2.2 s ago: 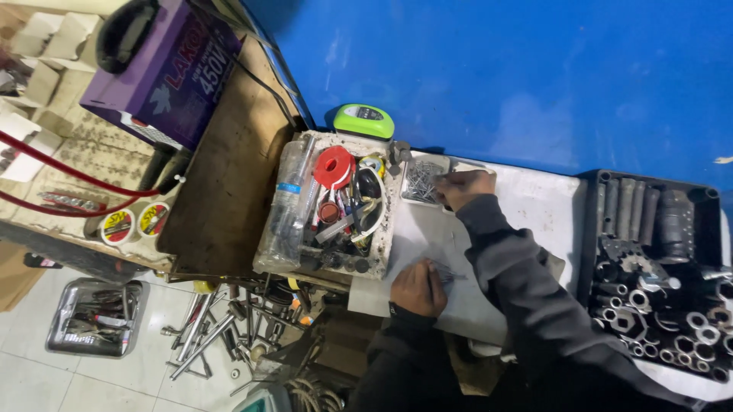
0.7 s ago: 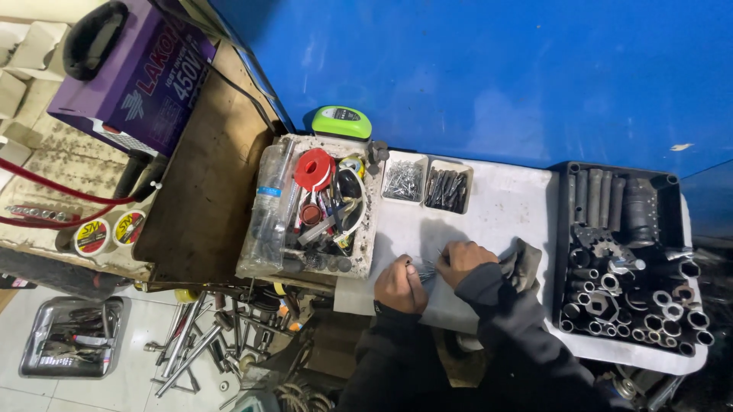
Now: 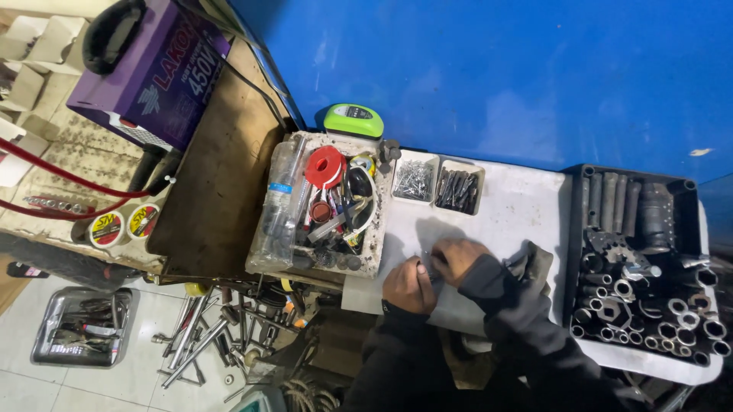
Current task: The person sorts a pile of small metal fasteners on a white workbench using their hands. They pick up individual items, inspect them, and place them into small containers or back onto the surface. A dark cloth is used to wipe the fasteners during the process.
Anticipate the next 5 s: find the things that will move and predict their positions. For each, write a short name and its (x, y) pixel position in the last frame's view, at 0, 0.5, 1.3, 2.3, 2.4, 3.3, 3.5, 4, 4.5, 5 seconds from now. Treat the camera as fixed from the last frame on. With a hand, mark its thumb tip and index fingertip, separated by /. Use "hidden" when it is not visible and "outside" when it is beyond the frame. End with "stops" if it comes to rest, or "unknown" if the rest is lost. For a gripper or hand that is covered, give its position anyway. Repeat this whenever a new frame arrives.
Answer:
right hand: (434, 261)/(437, 253) (438, 267)/(445, 259) (438, 281)/(447, 267) (434, 193)/(438, 181) (443, 199)/(445, 183) (455, 282)/(453, 276) (455, 282)/(454, 277) (448, 274)/(452, 268) (444, 274)/(452, 268) (438, 225)/(442, 216)

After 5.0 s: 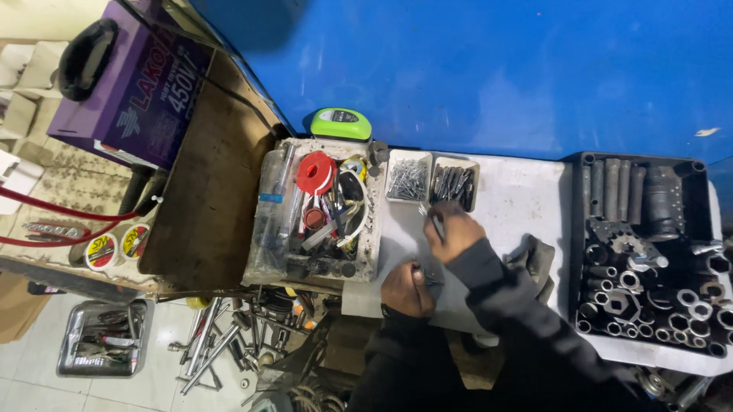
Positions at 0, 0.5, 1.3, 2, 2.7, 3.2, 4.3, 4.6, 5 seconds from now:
small pile of silver fasteners: (433, 279) (418, 266) (452, 264) stops
left hand: (417, 273)/(422, 265) (395, 270)/(396, 254) (415, 259)/(415, 260) (421, 258)/(421, 262) (419, 260)/(419, 263) stops
right hand: (428, 225)/(432, 216) (425, 278)/(416, 246) (461, 267)/(460, 259) (449, 293)/(456, 286) (445, 270)/(450, 263) (439, 277)/(449, 271) (440, 253)/(436, 247) (447, 261)/(443, 261) (449, 287)/(452, 281)

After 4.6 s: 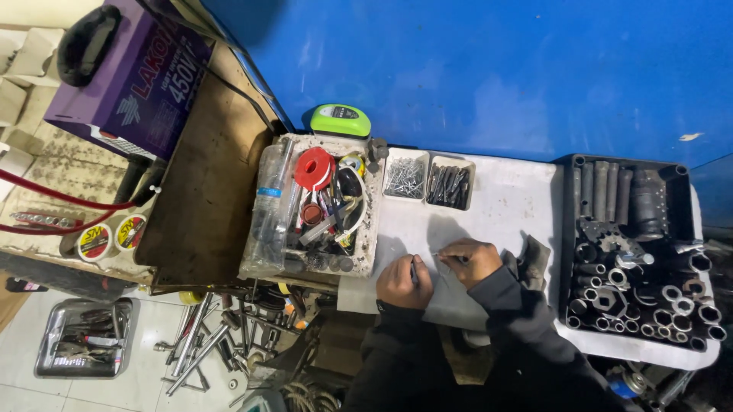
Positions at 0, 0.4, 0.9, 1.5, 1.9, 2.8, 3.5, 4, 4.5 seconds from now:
dark grey cloth: (528, 267) (528, 267) (528, 267) (528, 267) (528, 267) (526, 280) (520, 290) (528, 290) (523, 283)
thin silver fastener: hidden hidden hidden hidden hidden hidden (490, 296) (496, 298) (455, 229)
left hand: (414, 256)/(414, 260) (414, 255)/(415, 260) (415, 256)/(416, 261) (416, 256)/(417, 261) (441, 273)/(435, 258) (433, 268)/(437, 259) (482, 296)/(489, 289) (499, 286)/(496, 290) (448, 230)/(447, 232)
right hand: (444, 257)/(440, 257) (445, 283)/(448, 278) (453, 275)/(461, 269) (440, 291)/(446, 287) (447, 278)/(449, 269) (500, 302)/(515, 289) (499, 305)/(503, 291) (501, 299)/(503, 295) (506, 293)/(508, 291)

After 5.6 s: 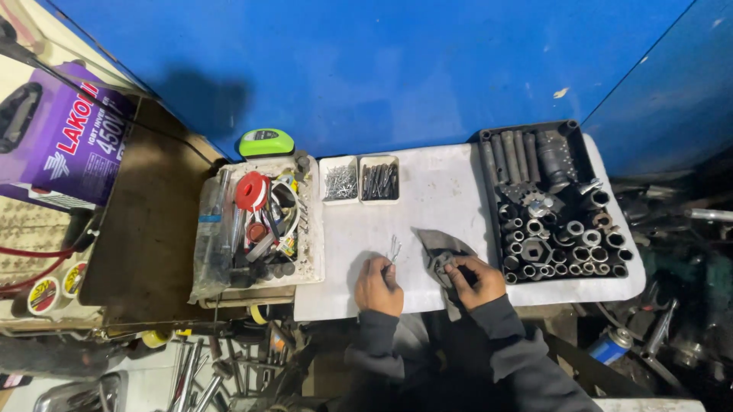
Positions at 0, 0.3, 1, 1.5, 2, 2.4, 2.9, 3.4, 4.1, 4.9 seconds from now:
thin silver fastener: (389, 265) (407, 274) (424, 277) (422, 276) (426, 278) (426, 275) (427, 277) stops
left hand: (392, 268)/(390, 268) (410, 275)/(408, 274) (427, 278)/(425, 275) (421, 271)/(420, 285) (427, 274)/(427, 283) (422, 280)/(422, 273) (423, 285)/(423, 277) (422, 281)/(420, 272) (421, 278)/(426, 279) (417, 274)/(417, 282)
right hand: (445, 269)/(450, 266) (441, 271)/(446, 267) (433, 284)/(435, 273) (433, 289)/(433, 279) (436, 288)/(439, 278) (429, 291)/(430, 278) (436, 284)/(432, 276) (430, 296)/(432, 287) (428, 287)/(430, 291) (432, 288)/(430, 283)

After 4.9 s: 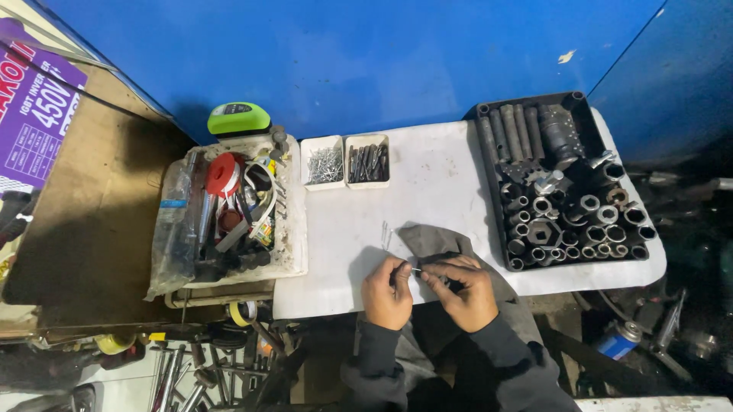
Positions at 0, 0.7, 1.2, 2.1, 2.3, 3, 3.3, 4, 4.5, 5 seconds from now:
thin silver fastener: (416, 270) (417, 271) (417, 269) (411, 263) (411, 263) (411, 263) (411, 263) (414, 274) (415, 274) (399, 260)
left hand: (407, 263)/(407, 272) (414, 262)/(411, 278) (411, 260)/(410, 266) (388, 260)/(387, 259) (389, 263)/(387, 262) (405, 266)/(406, 266) (403, 264)/(403, 265) (411, 269)/(412, 273) (413, 270)/(414, 275) (414, 265)/(404, 289)
right hand: (424, 278)/(422, 272) (421, 281)/(421, 272) (424, 275)/(425, 271) (426, 273)/(427, 258) (428, 270)/(431, 252) (427, 271)/(428, 254) (428, 269)/(428, 255) (421, 277)/(421, 268) (420, 280)/(423, 271) (420, 281)/(419, 275)

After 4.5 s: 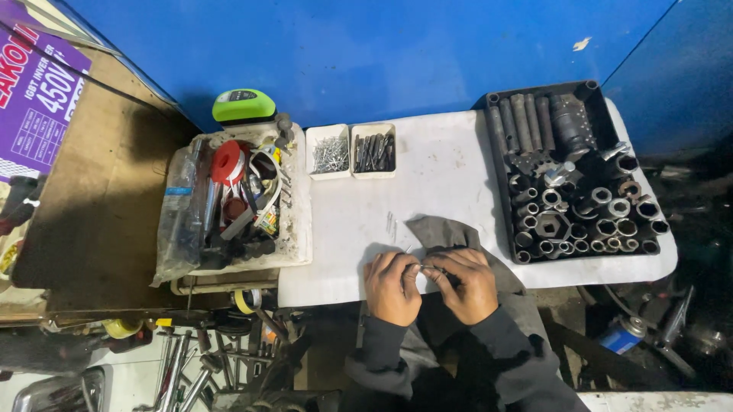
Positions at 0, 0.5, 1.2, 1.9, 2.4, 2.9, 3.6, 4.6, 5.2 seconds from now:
thin silver fastener: (420, 267) (404, 252) (398, 244) (398, 244) (398, 244) hidden hidden hidden hidden
thin silver fastener: hidden hidden hidden hidden hidden hidden (395, 233) (430, 257) (430, 264)
left hand: (419, 262)/(418, 267) (420, 258)/(409, 281) (403, 259)/(418, 254) (418, 262)/(419, 273) (393, 250)/(393, 263) (401, 244)/(389, 252) (401, 238)/(400, 237) (426, 255)/(431, 254) (425, 254)/(421, 266)
right hand: (425, 273)/(428, 263) (425, 274)/(424, 268) (440, 261)/(434, 246) (424, 273)/(420, 264) (435, 260)/(435, 255) (440, 255)/(443, 249) (439, 253)/(439, 247) (436, 262)/(436, 255) (437, 271)/(437, 260)

